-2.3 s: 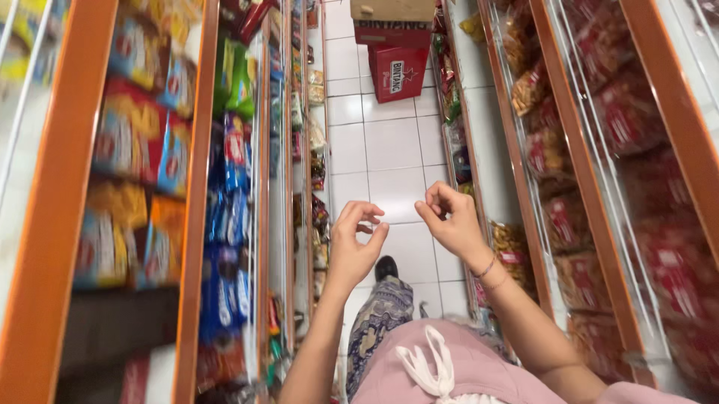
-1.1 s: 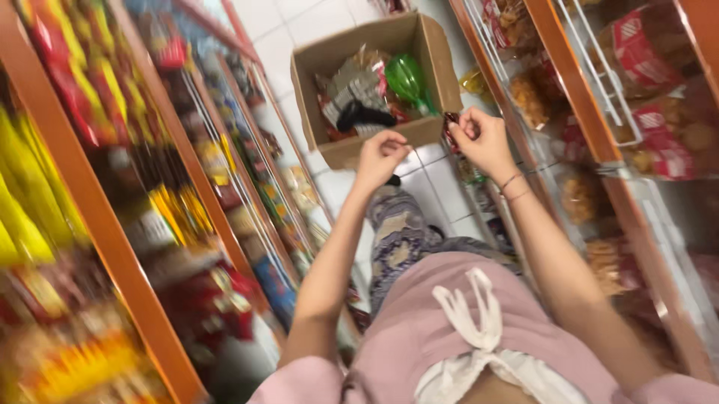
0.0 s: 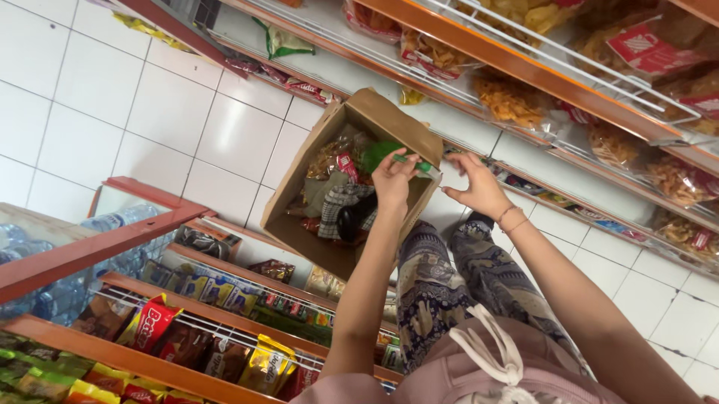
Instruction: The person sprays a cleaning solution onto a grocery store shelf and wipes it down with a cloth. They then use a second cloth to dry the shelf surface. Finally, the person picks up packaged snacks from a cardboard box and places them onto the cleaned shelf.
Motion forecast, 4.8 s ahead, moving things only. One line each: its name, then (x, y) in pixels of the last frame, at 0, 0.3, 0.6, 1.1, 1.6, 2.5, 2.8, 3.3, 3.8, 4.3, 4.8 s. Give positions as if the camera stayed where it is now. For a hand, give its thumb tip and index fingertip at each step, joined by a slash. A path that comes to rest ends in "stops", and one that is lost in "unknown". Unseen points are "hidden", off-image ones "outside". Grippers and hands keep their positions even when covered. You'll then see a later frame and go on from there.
green spray bottle: (388, 159) (465, 211) (552, 213) outside outside outside outside outside outside outside outside
left hand: (413, 160)/(406, 150) (485, 177)/(495, 165) (617, 253)/(704, 163) unknown
right hand: (444, 190)/(448, 159) (462, 234)/(462, 172) (514, 244)/(541, 184) outside outside outside outside outside outside outside outside

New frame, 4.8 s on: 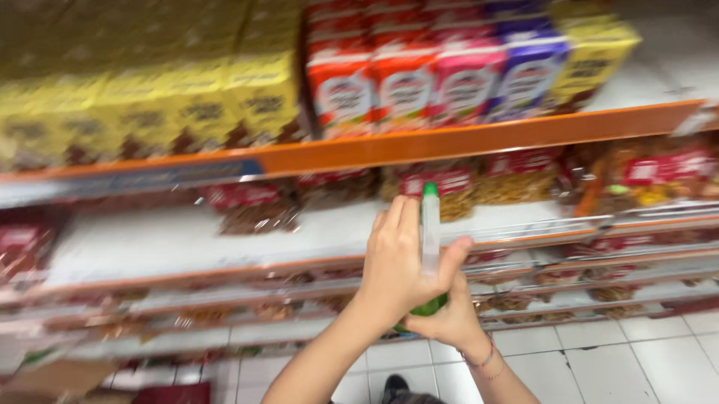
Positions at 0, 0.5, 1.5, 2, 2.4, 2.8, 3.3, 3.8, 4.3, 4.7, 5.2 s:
green spray bottle: (429, 294) (252, 315) (177, 354) (244, 355) (375, 343) (488, 346) (545, 345) (461, 323) (222, 399) outside outside
left hand: (466, 244)/(422, 210) (260, 250)/(231, 241) (186, 318)/(177, 306) (268, 323)/(256, 304) (404, 319)/(385, 299) (526, 320)/(502, 293) (589, 327)/(561, 302) (486, 311)/(462, 289) (236, 369)/(196, 363) outside outside
right hand: (401, 315)/(411, 268) (270, 335)/(264, 285) (209, 375)/(210, 333) (261, 376)/(266, 337) (373, 367)/(374, 328) (468, 366)/(468, 323) (510, 362)/(515, 321) (450, 363)/(444, 308) outside/(230, 382) outside outside

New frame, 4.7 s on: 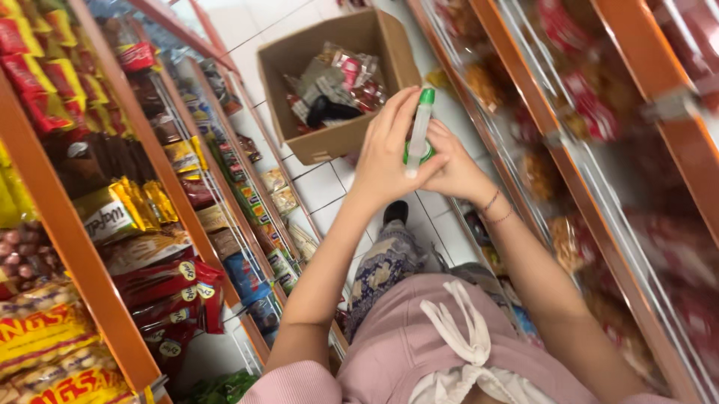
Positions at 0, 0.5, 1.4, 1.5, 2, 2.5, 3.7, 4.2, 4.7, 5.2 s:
green spray bottle: (418, 146) (376, 95) (385, 128) (384, 128) (368, 62) (368, 62) (368, 62) (368, 62) (368, 62) hidden
olive green cloth: (316, 77) (316, 77) (329, 91) (323, 88) (351, 58) (412, 10) outside hidden hidden hidden
left hand: (441, 159)/(416, 94) (351, 127)/(345, 120) (352, 125)/(355, 122) (345, 119)/(348, 117) (360, 73)/(362, 69) (390, 42)/(391, 33) outside outside outside outside
right hand: (407, 178)/(402, 127) (371, 107)/(376, 85) (388, 131)/(398, 112) (389, 132)/(402, 114) (398, 90)/(385, 68) (474, 47)/(480, 47) outside outside outside outside

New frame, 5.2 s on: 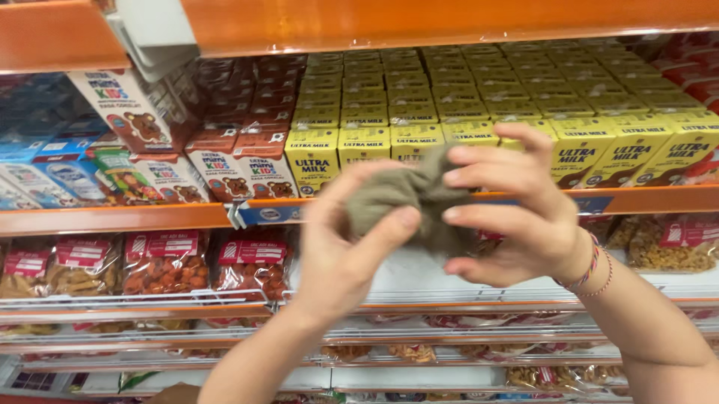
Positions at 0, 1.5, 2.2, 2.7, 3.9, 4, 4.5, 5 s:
olive green cloth: (410, 204) (359, 34) (345, 33) outside (665, 12) outside outside outside
left hand: (412, 214)/(405, 175) (393, 86)/(422, 22) (355, 68)/outside (580, 37)/outside (651, 51)/outside (703, 47)/outside outside outside
right hand: (438, 261)/(453, 213) (466, 104)/(519, 2) (518, 115)/(583, 9) (688, 128)/outside outside outside outside outside

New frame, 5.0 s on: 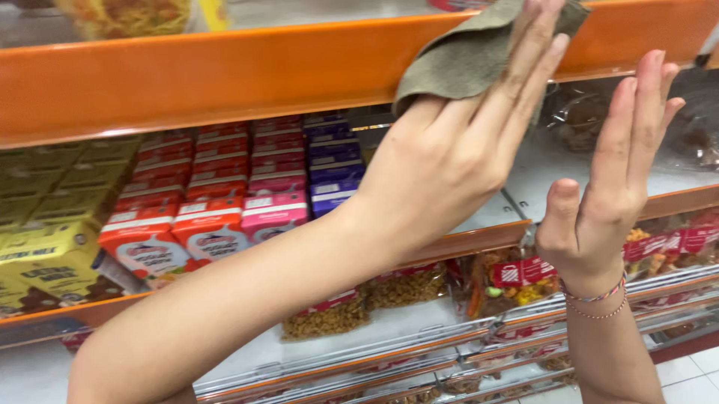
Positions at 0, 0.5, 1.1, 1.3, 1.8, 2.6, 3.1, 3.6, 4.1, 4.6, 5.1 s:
olive green cloth: (485, 54) (537, 78) (495, 71) (438, 76) (595, 41) outside outside outside (37, 302) (59, 311) (235, 265)
left hand: (481, 115)/(534, 35) (497, 112)/(554, 18) (457, 119)/(491, 43) (413, 121)/(429, 35) (533, 121)/(601, 48) (24, 168)/(1, 84) outside outside (66, 321)/(30, 293) (85, 323)/(60, 298) (229, 288)/(243, 259)
right hand: (565, 173)/(625, 77) (587, 169)/(641, 78) (570, 176)/(628, 88) (570, 175)/(628, 86) (558, 186)/(634, 74) (26, 257)/(36, 102) outside outside (147, 330)/(140, 266) (169, 358)/(149, 307) (298, 323)/(312, 271)

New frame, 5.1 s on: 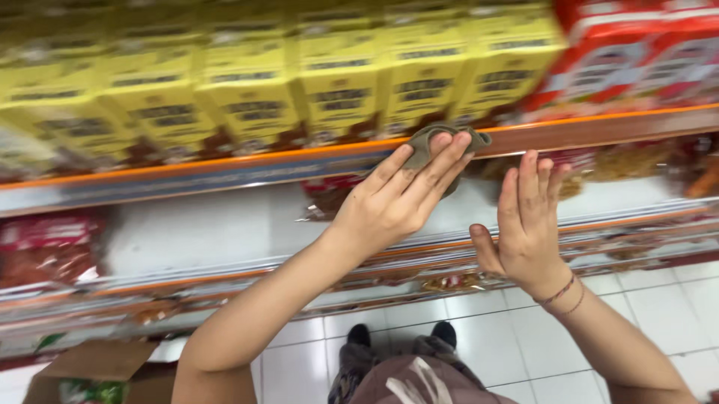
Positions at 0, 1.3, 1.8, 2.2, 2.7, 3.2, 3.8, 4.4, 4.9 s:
olive green cloth: (445, 151) outside (668, 130) outside (635, 138) outside outside outside (520, 126)
left hand: (431, 177)/(460, 145) outside (662, 155)/(697, 121) outside (633, 159)/(673, 118) outside outside outside (502, 149)/(567, 124)
right hand: (474, 221)/(513, 168) outside outside outside outside outside outside outside (561, 181)/(578, 161)

